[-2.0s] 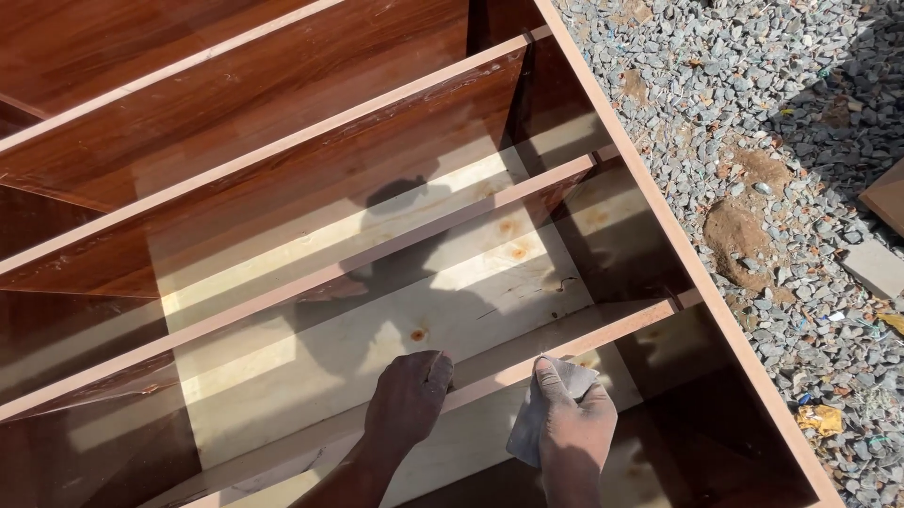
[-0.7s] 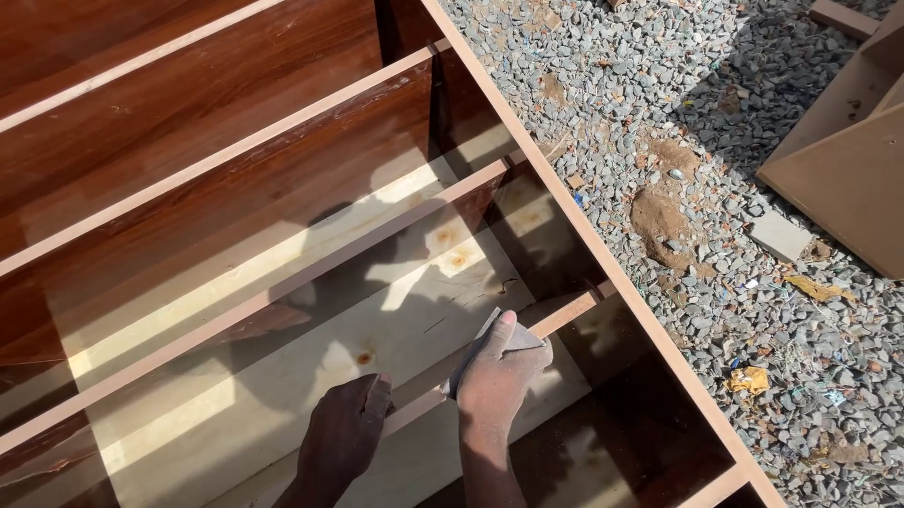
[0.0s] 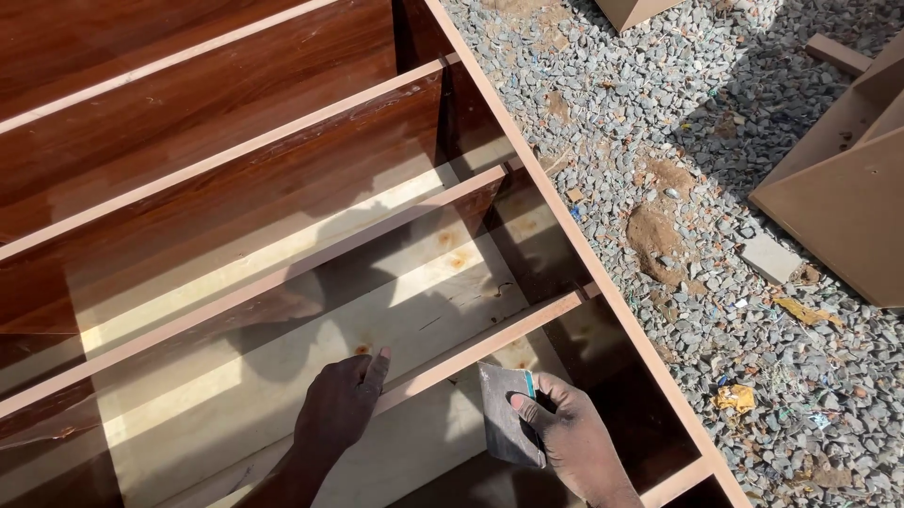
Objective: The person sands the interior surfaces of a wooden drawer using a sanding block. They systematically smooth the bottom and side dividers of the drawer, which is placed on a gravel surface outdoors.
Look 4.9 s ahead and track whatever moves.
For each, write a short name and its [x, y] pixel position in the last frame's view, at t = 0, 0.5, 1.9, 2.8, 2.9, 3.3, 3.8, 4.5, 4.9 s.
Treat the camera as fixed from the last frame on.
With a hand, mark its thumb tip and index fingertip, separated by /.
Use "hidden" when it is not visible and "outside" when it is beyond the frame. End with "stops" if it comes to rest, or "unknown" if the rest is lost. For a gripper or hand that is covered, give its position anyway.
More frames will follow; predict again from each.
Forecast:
folded gray sandpaper with teal backing: [511, 413] [544, 371] [493, 329] [532, 317] [518, 325] [515, 298] [478, 326] [542, 297] [557, 284]
left hand: [382, 351]/[354, 397] [542, 362]/[501, 331] [524, 323]/[474, 322] [560, 312]/[549, 303] [542, 314]/[507, 280] [498, 302]/[501, 308] [485, 338]/[466, 345] [551, 305]/[525, 313] [563, 295]/[547, 298]
right hand: [512, 399]/[501, 394] [565, 346]/[551, 340] [604, 272]/[603, 300] [594, 274]/[610, 309] [593, 273]/[605, 304] [590, 274]/[614, 314] [591, 274]/[611, 312] [610, 263]/[611, 307] [600, 270]/[606, 305]

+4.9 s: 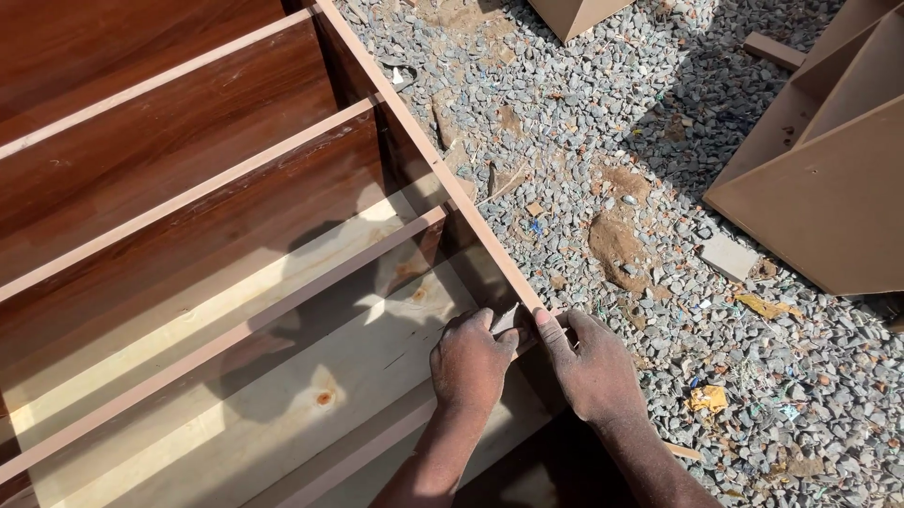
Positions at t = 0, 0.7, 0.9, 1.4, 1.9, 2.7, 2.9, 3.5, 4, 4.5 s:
folded gray sandpaper with teal backing: [504, 323] [496, 330] [476, 350] [485, 345] [479, 386] [498, 350] [480, 372] [494, 350] [504, 353] [472, 375]
left hand: [511, 334]/[496, 339] [504, 338]/[480, 322] [489, 357]/[466, 350] [493, 352]/[474, 356] [477, 417]/[472, 355] [538, 360]/[500, 312] [483, 392]/[461, 358] [500, 344]/[466, 335] [522, 343]/[499, 336] [493, 355]/[468, 349]

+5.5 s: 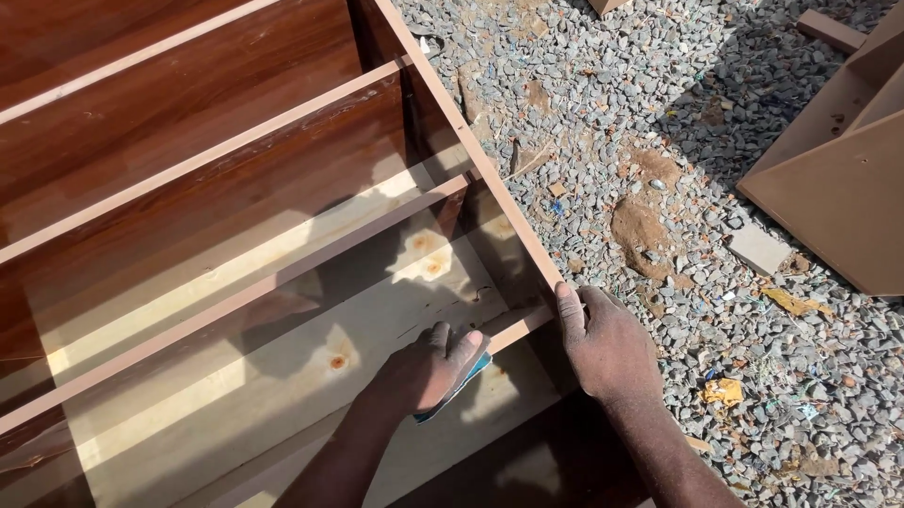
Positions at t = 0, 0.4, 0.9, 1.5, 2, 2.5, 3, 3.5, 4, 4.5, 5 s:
folded gray sandpaper with teal backing: [460, 373] [434, 388] [487, 347] [385, 403] [419, 387] [445, 393] [427, 431] [444, 380] [396, 410] [286, 487] [297, 468]
left hand: [472, 327]/[442, 328] [424, 387]/[430, 357] [507, 369]/[473, 316] [394, 417]/[371, 404] [426, 399]/[399, 395] [457, 372]/[430, 353] [379, 407]/[400, 367] [240, 492]/[251, 485] outside outside outside
right hand: [562, 286]/[572, 323] [563, 287]/[570, 316] [560, 288]/[578, 331] [566, 287]/[582, 328] [564, 289]/[588, 334] [469, 415]/[475, 395] [405, 431]/[407, 414] [433, 408]/[405, 370] [369, 432]/[371, 390] [245, 507]/[255, 458] [240, 485]/[253, 450]

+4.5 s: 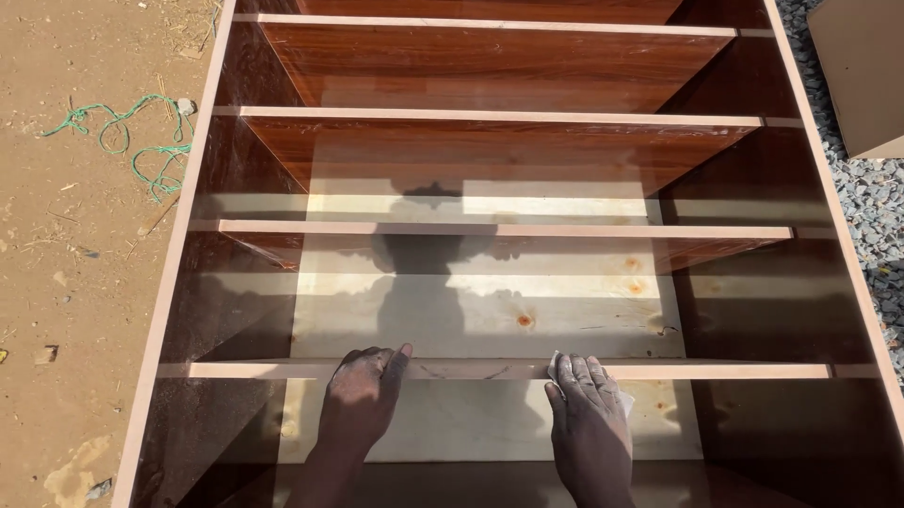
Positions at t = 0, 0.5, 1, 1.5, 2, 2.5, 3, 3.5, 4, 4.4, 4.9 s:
folded gray sandpaper with teal backing: [588, 391] [585, 383] [592, 385] [443, 366] [411, 369] [625, 393] [584, 415] [578, 436] [554, 429] [571, 447] [655, 447]
left hand: [402, 355]/[398, 381] [415, 347]/[404, 387] [312, 370]/[324, 363] [252, 413]/[223, 366] [344, 403]/[350, 360] [501, 376]/[500, 387] [637, 424]/[642, 418] [561, 439]/[557, 429] [547, 449]/[533, 423] [545, 448]/[535, 428] [627, 412]/[625, 432]
right hand: [553, 388]/[557, 357] [534, 371]/[537, 351] [531, 389]/[547, 352] [428, 385]/[409, 349] [376, 403]/[377, 356] [649, 377]/[640, 359] [674, 405]/[658, 395] [601, 474]/[587, 466] [567, 465]/[546, 447] [563, 449]/[561, 423] [637, 446]/[648, 446]

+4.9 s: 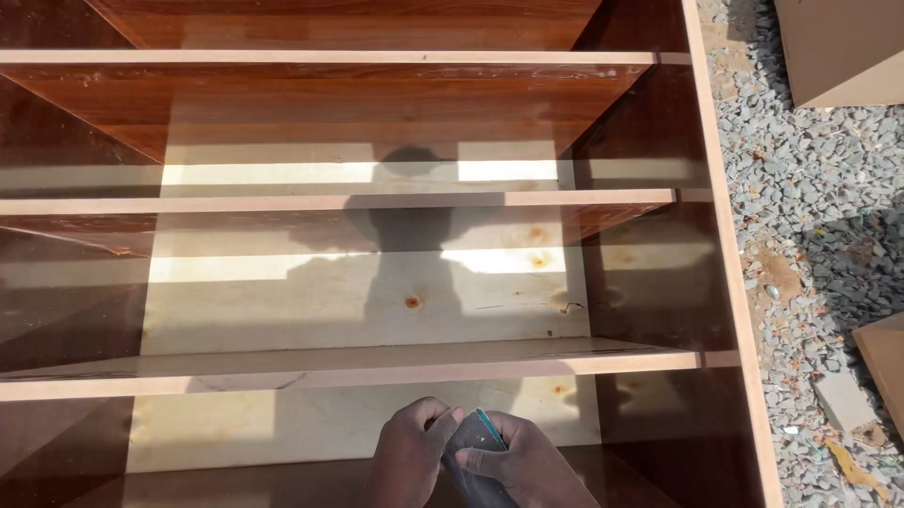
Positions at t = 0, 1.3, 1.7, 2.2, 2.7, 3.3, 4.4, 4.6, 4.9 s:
folded gray sandpaper with teal backing: [477, 454] [551, 362] [568, 361] [420, 378] [320, 391] outside hidden hidden hidden
left hand: [457, 411]/[454, 436] [459, 381]/[479, 357] [397, 385]/[414, 378] [321, 403]/[335, 360] [255, 443]/[239, 372] outside unknown
right hand: [455, 455]/[470, 453] [510, 378]/[526, 343] [534, 383]/[547, 340] [394, 407]/[402, 365] [305, 424]/[314, 374] outside unknown

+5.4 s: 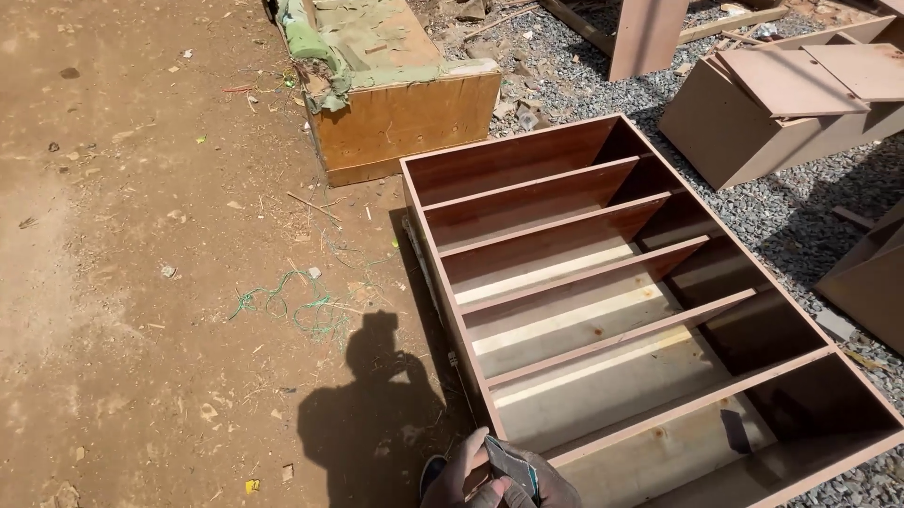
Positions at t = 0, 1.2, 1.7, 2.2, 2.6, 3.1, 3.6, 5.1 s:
folded gray sandpaper with teal backing: [513, 468] [469, 299] [465, 370] [487, 396] [513, 456] [456, 393] [501, 451] [484, 497]
left hand: [506, 481]/[485, 427] [475, 275]/[485, 285] [478, 310]/[470, 313] [497, 331]/[487, 344] [481, 377]/[481, 385] [493, 386]/[470, 396] [490, 380]/[482, 400] [489, 434]/[487, 437]
right hand: [499, 478]/[497, 448] [464, 312]/[474, 304] [451, 350]/[471, 363] [471, 390]/[490, 384] [499, 455]/[518, 452] [477, 397]/[467, 399] [510, 484]/[501, 485] outside

